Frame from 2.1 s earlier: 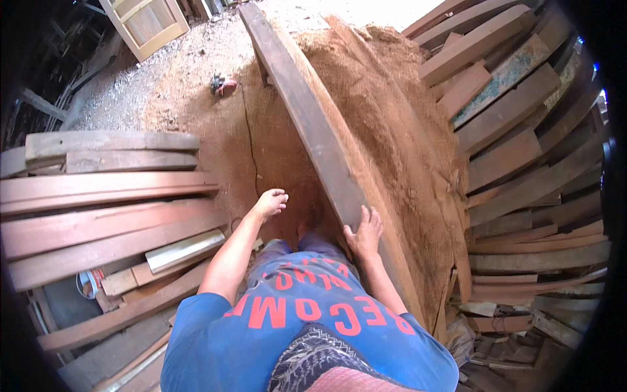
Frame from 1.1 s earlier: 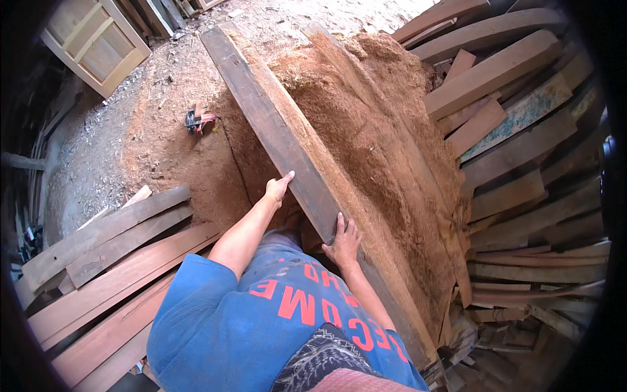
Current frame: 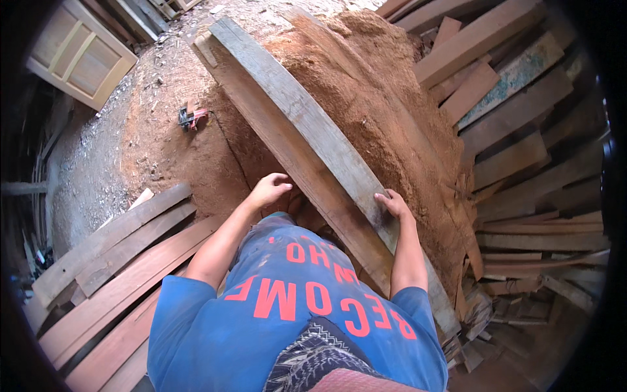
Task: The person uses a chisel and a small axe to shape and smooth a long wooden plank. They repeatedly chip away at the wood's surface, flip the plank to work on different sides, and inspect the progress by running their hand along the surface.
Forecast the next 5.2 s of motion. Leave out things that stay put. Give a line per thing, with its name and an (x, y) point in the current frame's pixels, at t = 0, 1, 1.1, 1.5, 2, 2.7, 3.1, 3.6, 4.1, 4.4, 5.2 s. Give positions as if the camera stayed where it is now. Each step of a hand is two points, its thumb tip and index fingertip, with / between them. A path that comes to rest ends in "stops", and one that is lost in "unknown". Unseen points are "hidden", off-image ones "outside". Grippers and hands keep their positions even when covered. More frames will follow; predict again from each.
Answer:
long weathered grey wooden plank: (343, 162) (353, 195) (357, 196) (358, 195) (337, 173) (321, 192) (322, 191) (359, 231) (408, 283) stops
left hand: (289, 186)/(285, 176) (296, 146)/(329, 123) (298, 144)/(332, 122) (298, 129)/(325, 113) (305, 139)/(333, 124) (327, 199)/(349, 182) (335, 210)/(359, 192) (322, 203)/(353, 184) (373, 265)/(401, 252) (399, 316)/(420, 311) (441, 341)/(451, 332)
right hand: (375, 196)/(381, 191) (361, 190)/(372, 185) (362, 190)/(373, 185) (363, 187)/(372, 187) (360, 221)/(381, 187) (377, 272)/(397, 240) (381, 278)/(400, 249) (371, 269)/(395, 260) (318, 340)/(326, 341) (334, 349)/(338, 349) (435, 352)/(444, 353)

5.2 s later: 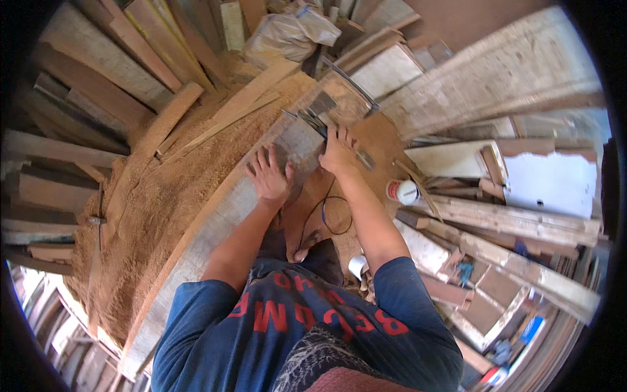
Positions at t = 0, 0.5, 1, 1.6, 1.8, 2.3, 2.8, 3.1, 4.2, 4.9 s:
bunch of small axe and chisels: (326, 131) (315, 123) (320, 130) (334, 139) (340, 142) (325, 146) (326, 145) (328, 147) (393, 172) (391, 166)
left hand: (287, 164)/(269, 146) (283, 165)/(264, 147) (284, 167)/(264, 149) (287, 163)/(266, 147) (288, 163)/(268, 147) (284, 163)/(264, 146) (280, 164)/(263, 146) (277, 163)/(260, 147) (329, 116)/(310, 102) (347, 109)/(325, 90)
right hand: (325, 155)/(333, 126) (325, 144)/(331, 120) (328, 154)/(335, 127) (339, 156)/(344, 132) (343, 161)/(345, 142) (317, 157)/(328, 142) (318, 159)/(330, 146) (316, 160)/(324, 150) (383, 177)/(381, 177) (384, 163)/(389, 166)

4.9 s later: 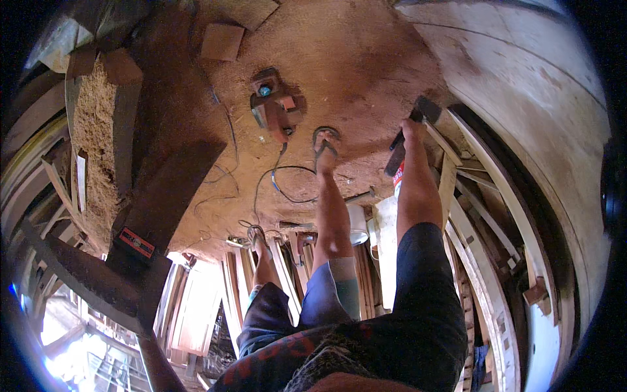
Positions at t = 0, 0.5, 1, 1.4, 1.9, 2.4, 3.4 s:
bunch of small axe and chisels: (409, 135) (396, 129) (396, 129) (396, 129) hidden hidden hidden
red electric planer with blue knob: (271, 103) (273, 102) (293, 184) (217, 354) (108, 314) (114, 313) (114, 313)
long metal bar clamp: (80, 289) (80, 289) (80, 289) (80, 289) (80, 289) (73, 271) (51, 202)
left hand: (118, 298)/(77, 275) (113, 304)/(80, 276) (118, 290)/(87, 267) (111, 302)/(87, 282) (211, 319)/(199, 308) (147, 307)/(132, 303) (148, 273)/(140, 274)
right hand: (402, 122)/(413, 125) (279, 123)/(290, 114) (290, 193)/(305, 181) (246, 361)/(240, 345) (114, 318)/(112, 303) (123, 291)/(110, 278) (67, 206)/(65, 200)

